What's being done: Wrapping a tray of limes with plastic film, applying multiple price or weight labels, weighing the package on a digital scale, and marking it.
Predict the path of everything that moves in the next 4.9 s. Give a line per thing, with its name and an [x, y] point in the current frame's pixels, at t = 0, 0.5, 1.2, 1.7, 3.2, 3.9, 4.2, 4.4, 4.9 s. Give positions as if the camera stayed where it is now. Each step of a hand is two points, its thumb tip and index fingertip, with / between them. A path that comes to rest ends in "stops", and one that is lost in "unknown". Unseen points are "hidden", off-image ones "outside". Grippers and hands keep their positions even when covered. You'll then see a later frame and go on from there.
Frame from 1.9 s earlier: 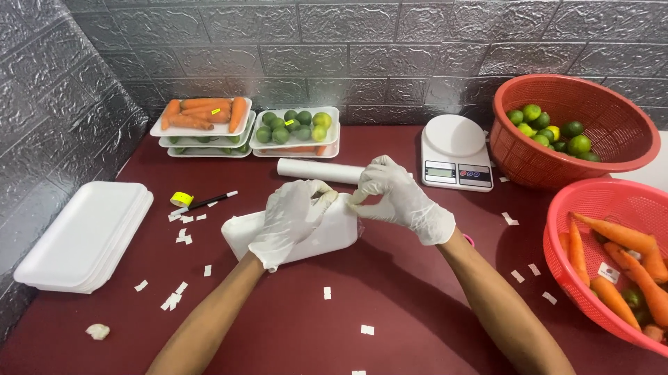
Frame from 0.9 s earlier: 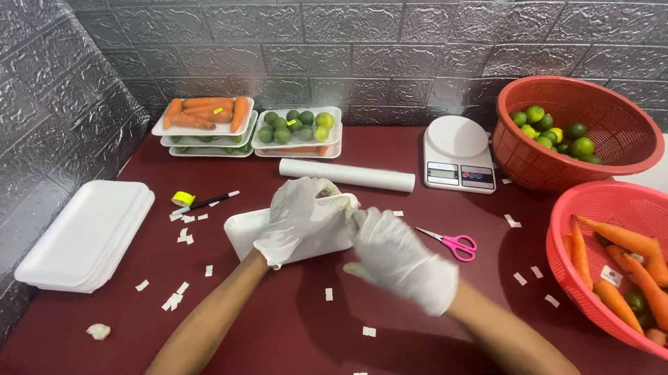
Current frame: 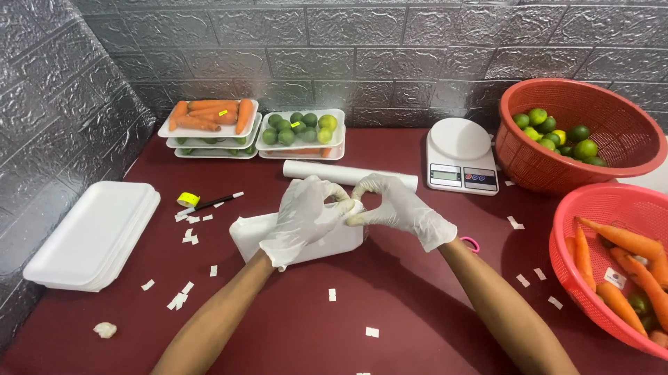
white foam tray of green produce wrapped in film: [300, 232] [300, 231] [301, 231] [308, 222] [339, 199] [325, 195] stops
left hand: [352, 205]/[347, 210] [360, 211]/[357, 205] [347, 233]/[338, 194] [350, 224]/[340, 198] [349, 173]/[352, 165] [334, 166]/[333, 162] stops
right hand: [349, 226]/[352, 205] [348, 219]/[355, 202] [344, 216]/[349, 203] [359, 223]/[348, 190] [361, 180]/[368, 171] [344, 194]/[340, 177] [353, 190]/[355, 162] [358, 191]/[358, 163] [365, 177]/[365, 169]

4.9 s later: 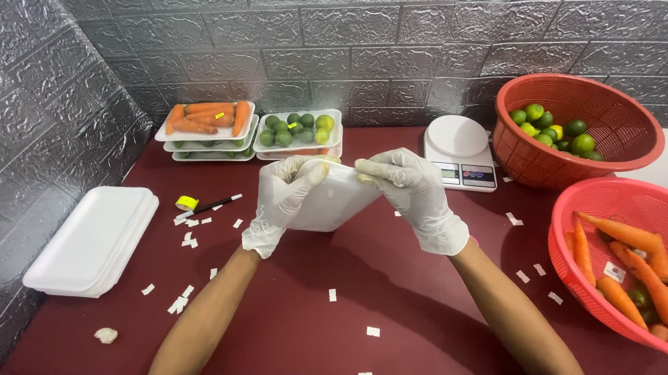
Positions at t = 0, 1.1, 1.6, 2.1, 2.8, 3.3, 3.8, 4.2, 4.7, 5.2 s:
left hand: [328, 167]/[326, 165] [335, 176]/[320, 156] [335, 174]/[316, 161] [338, 181]/[322, 168] [328, 171]/[310, 159] [321, 164]/[303, 157] [321, 165]/[303, 157] [319, 167]/[304, 157] [322, 169]/[308, 159] [323, 172]/[310, 161]
right hand: [362, 177]/[362, 169] [349, 198]/[362, 186] [367, 164]/[355, 157] [355, 186]/[350, 173] [357, 182]/[359, 167] [357, 179]/[357, 180] [358, 190]/[357, 183] [356, 195]/[351, 185] [355, 186]/[359, 179] [352, 187]/[355, 170]

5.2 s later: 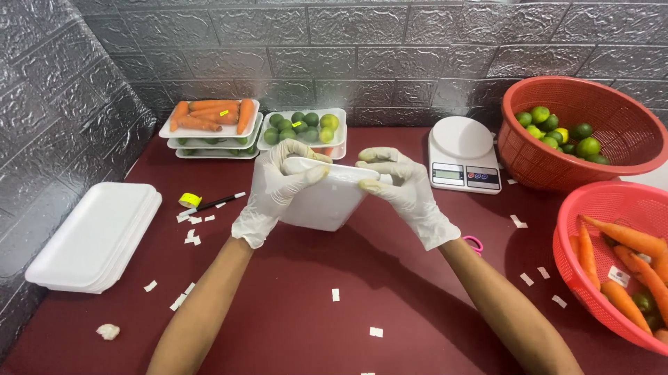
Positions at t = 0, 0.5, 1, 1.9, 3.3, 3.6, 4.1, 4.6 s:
white foam tray of green produce wrapped in film: [325, 194] [326, 193] [328, 194] [338, 201] [344, 203] [343, 201] [347, 202] [354, 199]
left hand: [330, 171]/[317, 160] [332, 171]/[317, 161] [336, 173]/[322, 162] [349, 185]/[337, 172] [354, 188]/[350, 180] [351, 178]/[349, 169] [357, 187]/[355, 174] [359, 185]/[359, 171]
right hand: [358, 187]/[361, 170] [366, 178]/[358, 165] [353, 195]/[361, 168] [352, 189]/[355, 181] [361, 185]/[371, 174] [360, 189]/[368, 174] [366, 183]/[373, 172] [377, 174]/[377, 169]

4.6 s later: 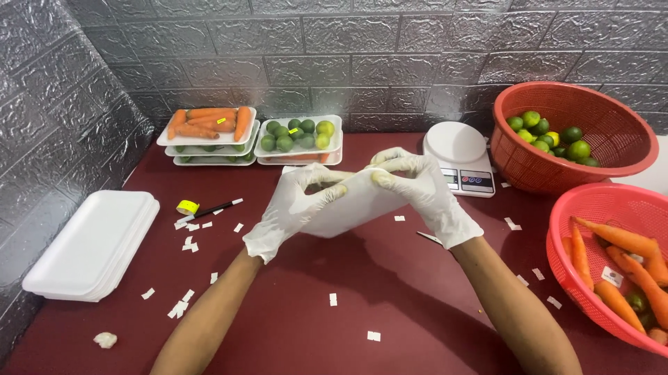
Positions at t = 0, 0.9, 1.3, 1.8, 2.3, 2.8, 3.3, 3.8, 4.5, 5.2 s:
white foam tray of green produce wrapped in film: [350, 203] [355, 211] [370, 213] [375, 220] [373, 220] [378, 218] [384, 217] [376, 204] [375, 207] [377, 199]
left hand: [354, 189]/[354, 175] [357, 201]/[359, 189] [354, 207]/[355, 194] [361, 195]/[368, 190] [354, 209]/[353, 203] [343, 209]/[344, 201] [346, 193]/[350, 193] [354, 196]/[355, 179] [365, 198]/[362, 186] [356, 191]/[352, 171]
right hand: [372, 179]/[372, 174] [365, 201]/[365, 188] [390, 201]/[389, 192] [371, 211]/[370, 200] [358, 211]/[358, 199] [372, 205]/[370, 196] [368, 209]/[367, 195] [367, 192]/[366, 180] [362, 195]/[364, 189] [377, 174]/[381, 166]

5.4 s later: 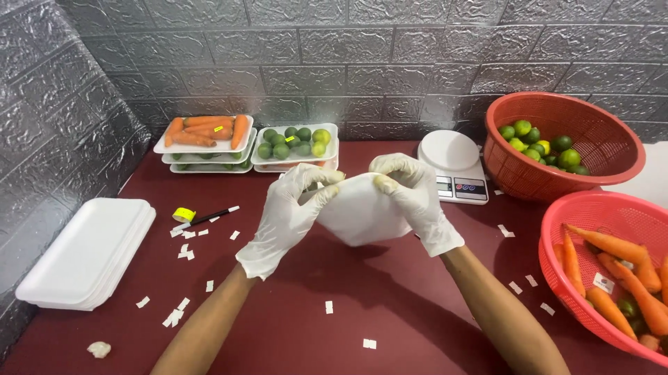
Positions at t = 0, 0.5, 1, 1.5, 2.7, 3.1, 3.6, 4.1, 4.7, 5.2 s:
white foam tray of green produce wrapped in film: [363, 208] [363, 217] [371, 216] [377, 214] [304, 145] [297, 146] [370, 211] [374, 207] [350, 257] [341, 249]
left hand: [341, 188]/[341, 180] [345, 200]/[343, 183] [349, 200]/[349, 188] [352, 201]/[347, 195] [305, 147]/[300, 139] [302, 156]/[296, 146] [351, 204]/[369, 194] [338, 219]/[318, 140] [315, 211]/[316, 213] [237, 201]/[244, 194]
right hand: [370, 178]/[373, 175] [376, 193]/[376, 184] [381, 193]/[375, 176] [378, 192]/[378, 179] [348, 224]/[348, 213] [334, 211]/[342, 212] [391, 150]/[350, 167] [387, 157]/[360, 173] [335, 213]/[330, 238] [358, 222]/[353, 212]

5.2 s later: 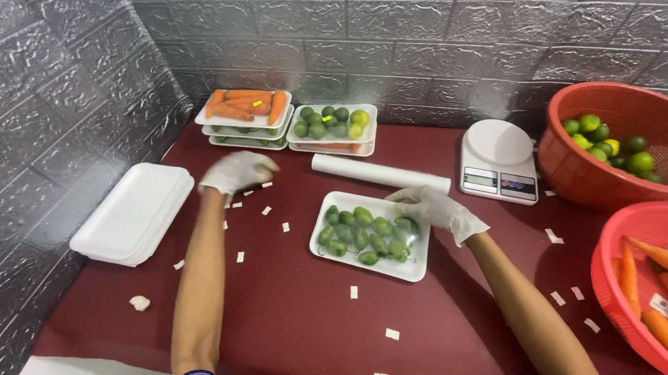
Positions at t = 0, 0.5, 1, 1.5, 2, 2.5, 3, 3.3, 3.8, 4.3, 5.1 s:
roll of yellow price labels: [219, 187] [215, 187] [212, 166] [259, 209] [331, 243] [360, 252] [391, 258] [390, 251] [373, 235] stops
pink-handled scissors: [493, 257] [493, 257] [479, 253] [475, 248] [433, 249] [406, 257] [416, 258] [412, 264] [394, 292] stops
left hand: [271, 177]/[278, 170] [223, 199]/[222, 185] [264, 166]/[263, 149] [326, 190]/[321, 166] [358, 205]/[358, 187] [375, 246]/[371, 242] [382, 279]/[392, 260] [390, 268]/[391, 248] [373, 249]/[376, 229] [376, 253]/[379, 234] [375, 256]/[378, 238]
right hand: [391, 210]/[386, 199] [433, 181]/[429, 171] [486, 254]/[476, 246] [491, 259]/[476, 239] [426, 254]/[426, 226] [400, 267]/[398, 248] [401, 266]/[407, 256] [396, 276]/[402, 259] [384, 301]/[376, 285] [383, 302]/[375, 270] [385, 307]/[375, 282]

